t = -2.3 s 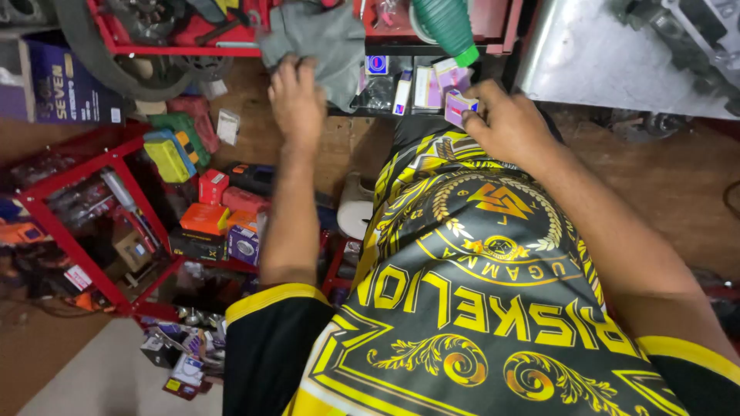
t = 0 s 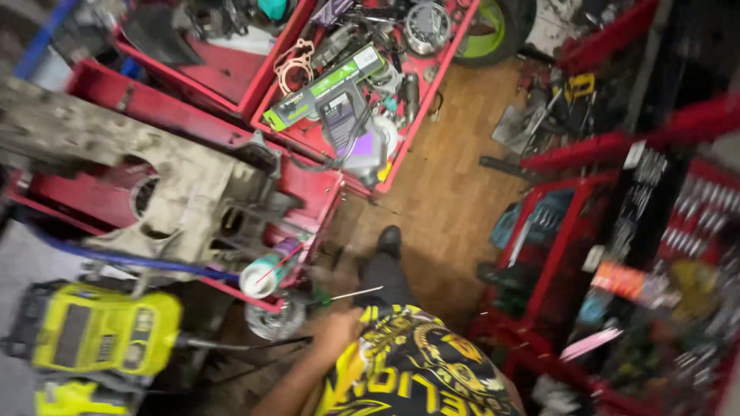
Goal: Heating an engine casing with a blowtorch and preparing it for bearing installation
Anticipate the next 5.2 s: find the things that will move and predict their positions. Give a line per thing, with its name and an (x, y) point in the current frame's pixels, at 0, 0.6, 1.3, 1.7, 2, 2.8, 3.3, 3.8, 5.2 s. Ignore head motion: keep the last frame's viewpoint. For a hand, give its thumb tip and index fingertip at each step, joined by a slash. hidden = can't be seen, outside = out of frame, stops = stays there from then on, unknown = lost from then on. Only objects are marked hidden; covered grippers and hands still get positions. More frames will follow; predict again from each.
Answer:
long flat purple package: (335, 9) (335, 9) (335, 9) (335, 9) (335, 9) outside outside stops
left hand: (365, 326)/(356, 325) (393, 226)/(403, 237) (473, 176)/(479, 192) (461, 175)/(462, 188) (466, 162)/(483, 169) (465, 171)/(472, 174) (464, 214)/(471, 219) (472, 216)/(478, 217) (478, 70)/(451, 70)
right hand: (481, 407)/(484, 388) (471, 56)/(471, 49) outside outside outside outside outside outside (479, 39)/(459, 67)

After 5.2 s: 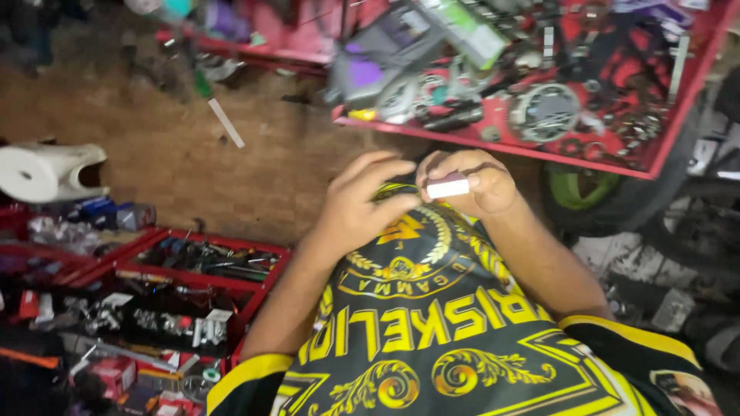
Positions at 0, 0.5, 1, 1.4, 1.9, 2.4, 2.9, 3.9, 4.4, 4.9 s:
small pink and white bearing box: (449, 186) (210, 285) (111, 323) (133, 328) (24, 230) outside outside outside outside outside
left hand: (416, 199)/(410, 166) (184, 314)/(176, 302) (60, 358)/(47, 350) (65, 370)/(57, 358) outside outside outside outside outside outside
right hand: (473, 189)/(434, 175) (245, 262)/(220, 257) (147, 278)/(140, 302) (179, 282)/(174, 311) (65, 232)/(70, 203) outside outside outside outside outside

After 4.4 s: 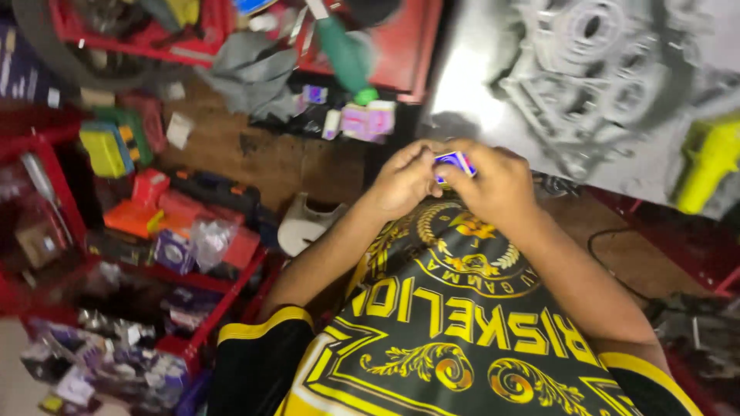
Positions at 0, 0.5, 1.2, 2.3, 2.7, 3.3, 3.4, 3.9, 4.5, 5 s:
green blowtorch on gas canister: (345, 55) (345, 55) (345, 55) (345, 55) (345, 55) (350, 58) (354, 55) (366, 69) (476, 194) (658, 266)
small pink and white bearing box: (453, 165) (319, 153) hidden hidden hidden hidden hidden hidden hidden hidden
small steel bearing: hidden hidden (315, 129) (475, 139) (489, 136) stops
left hand: (429, 154)/(442, 151) (321, 137)/(352, 131) (299, 136)/(298, 123) (468, 143)/(467, 140) (425, 130)/(414, 129) (358, 102)/(353, 113) (362, 101)/(352, 114) (356, 110)/(358, 126) (499, 309)/(487, 218) (656, 278)/(669, 233)
right hand: (435, 170)/(447, 140) (312, 163)/(327, 152) (309, 138)/(315, 130) (542, 215)/(534, 189) (537, 201)/(529, 173) (388, 121)/(396, 67) (392, 123)/(403, 64) (402, 134)/(420, 64) (471, 227)/(500, 162) (622, 298)/(687, 248)

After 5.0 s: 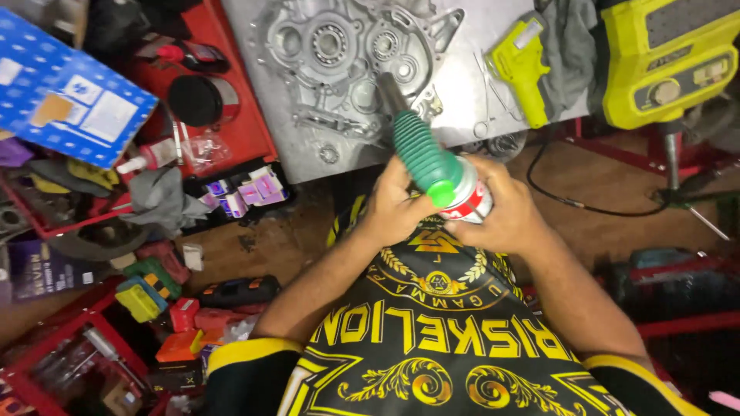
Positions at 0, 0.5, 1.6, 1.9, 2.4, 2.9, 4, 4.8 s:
green blowtorch on gas canister: (451, 185) (459, 135) (409, 104) (406, 105) (410, 107) (416, 101) (405, 87) (400, 92)
left hand: (446, 197)/(433, 154) (450, 172)/(454, 142) (388, 127)/(419, 125) (387, 130)/(420, 128) (389, 129)/(423, 134) (391, 122)/(427, 130) (382, 116)/(412, 81) (386, 119)/(413, 91)
right hand: (448, 228)/(468, 156) (446, 197)/(497, 153) (408, 178)/(455, 130) (406, 184)/(451, 132) (411, 187)/(457, 136) (416, 185)/(464, 137) (405, 170)/(455, 124) (402, 174)/(452, 131)

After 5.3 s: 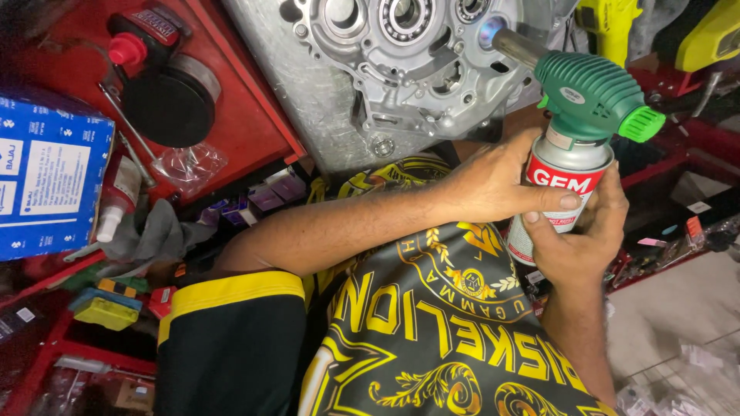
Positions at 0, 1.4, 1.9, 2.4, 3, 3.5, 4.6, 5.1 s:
green blowtorch on gas canister: (573, 143) (586, 147) (588, 136) (581, 134) (573, 146) (571, 153) (592, 133) (590, 123)
left hand: (571, 201)/(555, 148) (582, 198)/(565, 162) (582, 189)/(563, 150) (574, 190)/(558, 150) (568, 201)/(552, 161) (569, 204)/(551, 169) (590, 183)/(572, 147) (586, 174)/(571, 137)
right hand: (533, 211)/(613, 169) (539, 215)/(626, 177) (541, 204)/(626, 166) (537, 205)/(622, 165) (534, 216)/(615, 171) (533, 222)/(614, 181) (549, 205)/(635, 161) (547, 197)/(635, 153)

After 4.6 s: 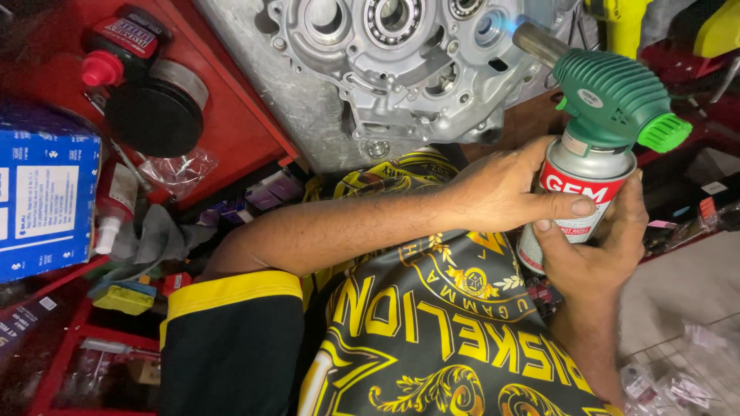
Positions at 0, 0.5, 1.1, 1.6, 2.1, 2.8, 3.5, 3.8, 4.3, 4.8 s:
green blowtorch on gas canister: (591, 148) (589, 138) (576, 139) (568, 147) (569, 156) (577, 158) (583, 151) (586, 146) (590, 137) (585, 134)
left hand: (584, 207)/(571, 160) (580, 199)/(569, 150) (567, 203)/(557, 150) (560, 212)/(549, 161) (561, 219)/(549, 169) (572, 218)/(555, 176) (577, 209)/(564, 167) (580, 205)/(567, 163) (582, 200)/(568, 156) (575, 197)/(563, 149)
right hand: (545, 218)/(635, 178) (543, 210)/(636, 170) (535, 213)/(625, 169) (530, 221)/(617, 179) (531, 228)/(617, 186) (537, 228)/(624, 189) (541, 221)/(631, 182) (541, 218)/(632, 179) (543, 211)/(638, 172) (539, 209)/(631, 170)

